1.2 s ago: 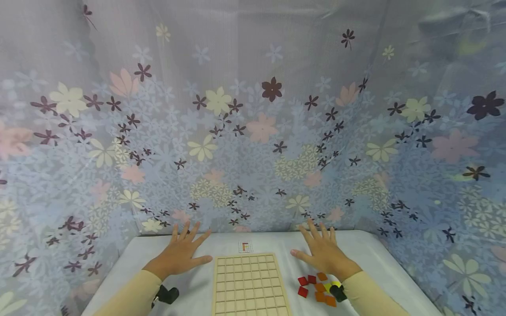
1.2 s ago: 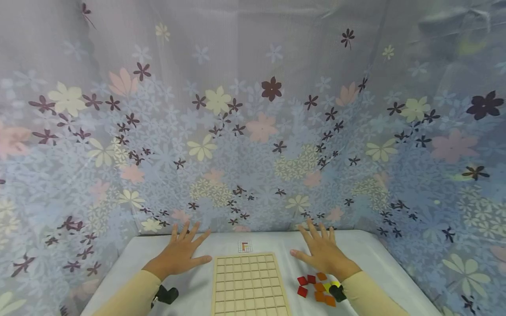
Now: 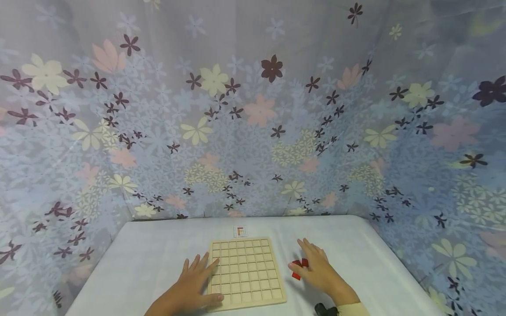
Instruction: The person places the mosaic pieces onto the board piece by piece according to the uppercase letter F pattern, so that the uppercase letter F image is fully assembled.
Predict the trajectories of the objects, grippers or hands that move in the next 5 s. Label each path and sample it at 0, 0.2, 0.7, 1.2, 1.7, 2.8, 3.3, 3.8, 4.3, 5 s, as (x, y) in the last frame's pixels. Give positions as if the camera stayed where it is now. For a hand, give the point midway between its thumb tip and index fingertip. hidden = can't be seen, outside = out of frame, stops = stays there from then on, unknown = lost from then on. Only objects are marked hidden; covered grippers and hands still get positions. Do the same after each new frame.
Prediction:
red square mosaic tile: (296, 276) (296, 276) (296, 274) (296, 272) (295, 271) (259, 255) (251, 254) (243, 248) (236, 249) (232, 251)
right hand: (299, 249) (299, 260) (300, 275) (301, 275) (301, 274) (267, 256) (259, 253) (252, 248) (245, 248) (240, 248)

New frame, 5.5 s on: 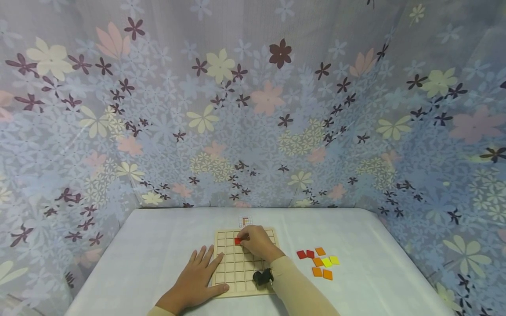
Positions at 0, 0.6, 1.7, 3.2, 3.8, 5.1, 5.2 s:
red square mosaic tile: (301, 255) (301, 255) (301, 255) (300, 256) (301, 254) (275, 242) (273, 241)
right hand: (245, 239) (249, 238) (309, 247) (308, 254) (308, 253) (282, 240) (281, 239)

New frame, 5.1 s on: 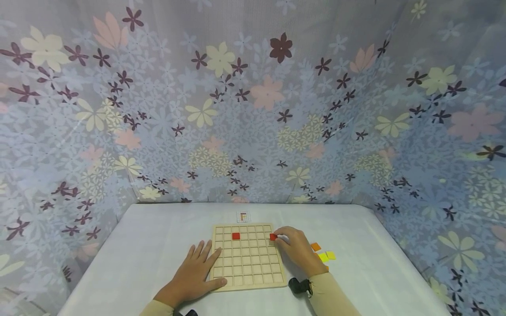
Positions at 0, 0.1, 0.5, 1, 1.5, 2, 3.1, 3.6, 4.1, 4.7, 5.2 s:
red square mosaic tile: (273, 237) (271, 236) (264, 234) (251, 232) (244, 235) stops
right hand: (280, 236) (279, 235) (271, 232) (259, 230) (252, 233) (251, 233) (273, 233) (308, 238) (309, 242) stops

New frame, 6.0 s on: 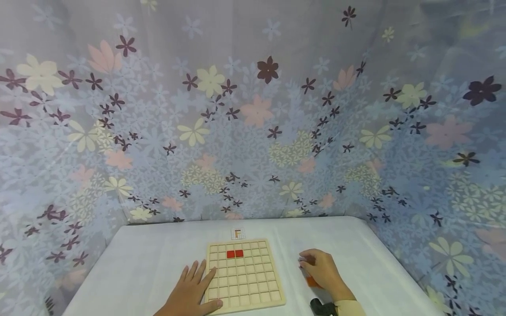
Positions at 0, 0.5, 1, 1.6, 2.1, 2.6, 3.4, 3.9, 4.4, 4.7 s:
red square mosaic tile: (301, 266) (303, 264) (303, 264) (302, 261) (291, 261) (280, 261) (255, 250) (247, 252) stops
right hand: (306, 257) (308, 260) (307, 264) (306, 260) (295, 261) (284, 260) (260, 250) (253, 250) (252, 250) (260, 247)

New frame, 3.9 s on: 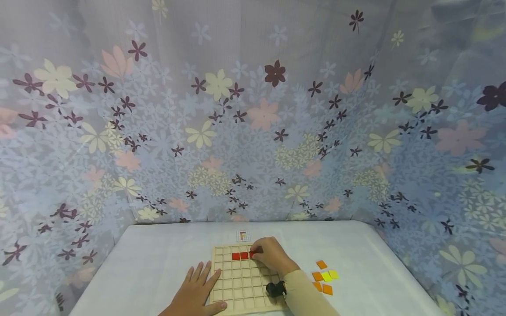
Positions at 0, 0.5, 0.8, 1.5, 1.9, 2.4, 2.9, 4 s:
orange square mosaic tile: (327, 290) (327, 290) (327, 290) (327, 290) (327, 290) (326, 286) (326, 284) (313, 274)
right hand: (258, 253) (257, 253) (265, 250) (337, 273) (331, 280) (329, 286) (329, 284) (316, 275)

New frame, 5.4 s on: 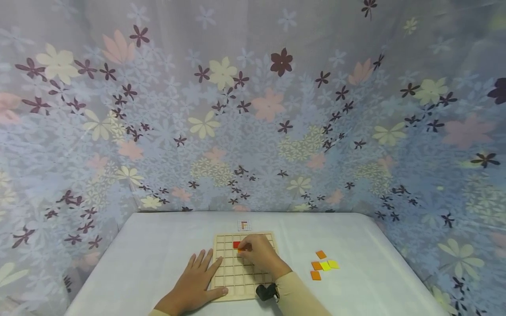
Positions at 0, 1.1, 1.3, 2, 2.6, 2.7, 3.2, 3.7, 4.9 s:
right hand: (246, 250) (245, 251) (257, 248) (319, 261) (324, 275) (323, 275) (322, 275) (322, 275) (315, 272)

